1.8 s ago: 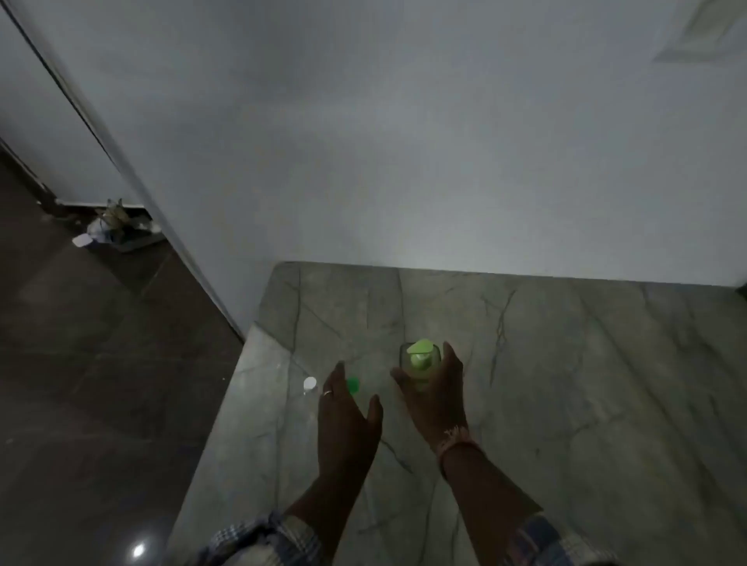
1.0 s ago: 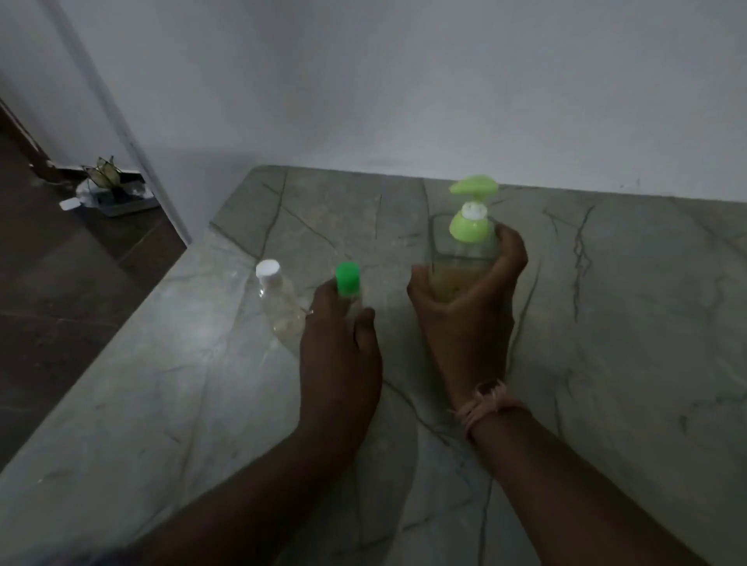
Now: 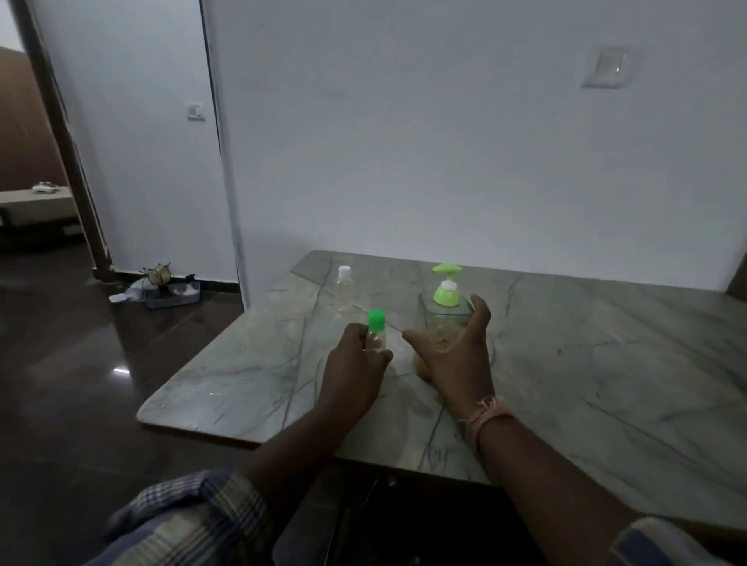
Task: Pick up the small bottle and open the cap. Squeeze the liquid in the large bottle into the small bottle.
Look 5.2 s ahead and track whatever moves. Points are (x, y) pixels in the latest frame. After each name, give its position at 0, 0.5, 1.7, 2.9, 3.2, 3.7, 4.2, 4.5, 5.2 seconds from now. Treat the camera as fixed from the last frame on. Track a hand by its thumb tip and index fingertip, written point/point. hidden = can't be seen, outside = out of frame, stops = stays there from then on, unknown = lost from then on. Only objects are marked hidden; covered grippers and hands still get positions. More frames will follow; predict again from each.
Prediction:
small clear plastic bottle: (375, 345) (366, 341) (350, 342) (346, 337) (380, 309) (395, 289) stops
green bottle cap: (377, 320) (376, 306) (356, 319) (360, 320) hidden hidden hidden hidden hidden
left hand: (392, 349)/(377, 335) (366, 343)/(368, 322) (353, 337)/(359, 324) (352, 333)/(354, 323) (397, 309)/(399, 299) (411, 292)/(413, 282) (410, 288)/(413, 276) (417, 288)/(416, 275) (381, 274)/(405, 279)
right hand: (405, 333)/(470, 292) (354, 298)/(366, 298) (337, 303)/(346, 307) (383, 221)/(385, 234) (429, 238)/(426, 271) (436, 239)/(419, 265) (428, 236)/(419, 265) (426, 240)/(428, 264) (429, 253)/(427, 269)

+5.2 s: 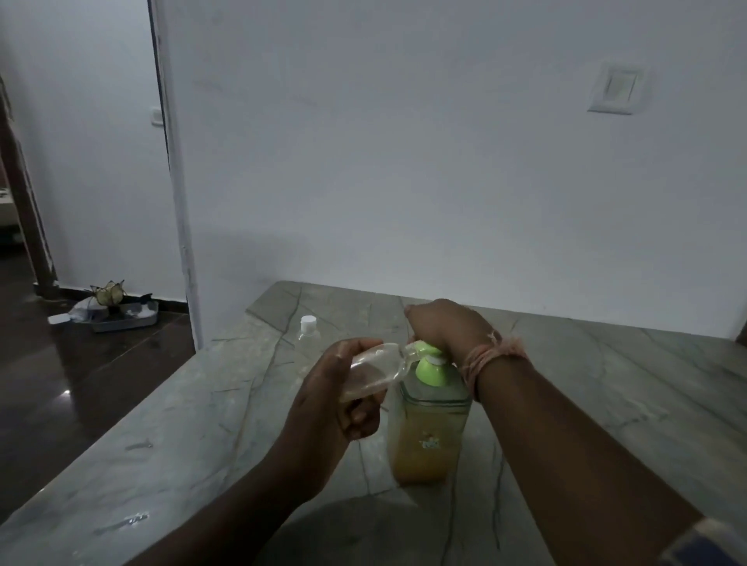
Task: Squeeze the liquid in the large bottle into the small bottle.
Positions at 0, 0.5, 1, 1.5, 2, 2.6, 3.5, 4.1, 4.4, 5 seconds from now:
left hand: (352, 354)/(387, 355) (341, 350)/(382, 350) (345, 360)/(382, 356) (356, 370)/(384, 363) (354, 367)/(384, 365) (348, 366)/(388, 366) (356, 369)/(383, 360) stops
right hand: (420, 310)/(415, 327) (419, 301)/(419, 323) (426, 302)/(422, 302) (422, 307)/(417, 323) (415, 298)/(413, 323) (420, 300)/(416, 314) (419, 304)/(409, 308) (417, 303)/(422, 314) (415, 285)/(424, 301) (413, 294)/(425, 310)

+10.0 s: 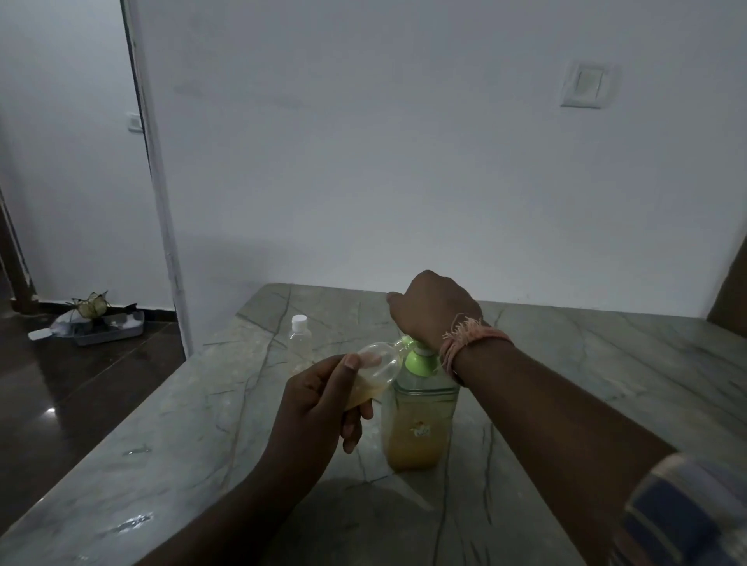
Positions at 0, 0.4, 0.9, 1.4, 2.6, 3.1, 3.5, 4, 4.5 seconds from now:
right hand: (394, 292)/(412, 309) (394, 287)/(414, 306) (393, 292)/(411, 311) (392, 289)/(411, 308) (391, 281)/(411, 305) stops

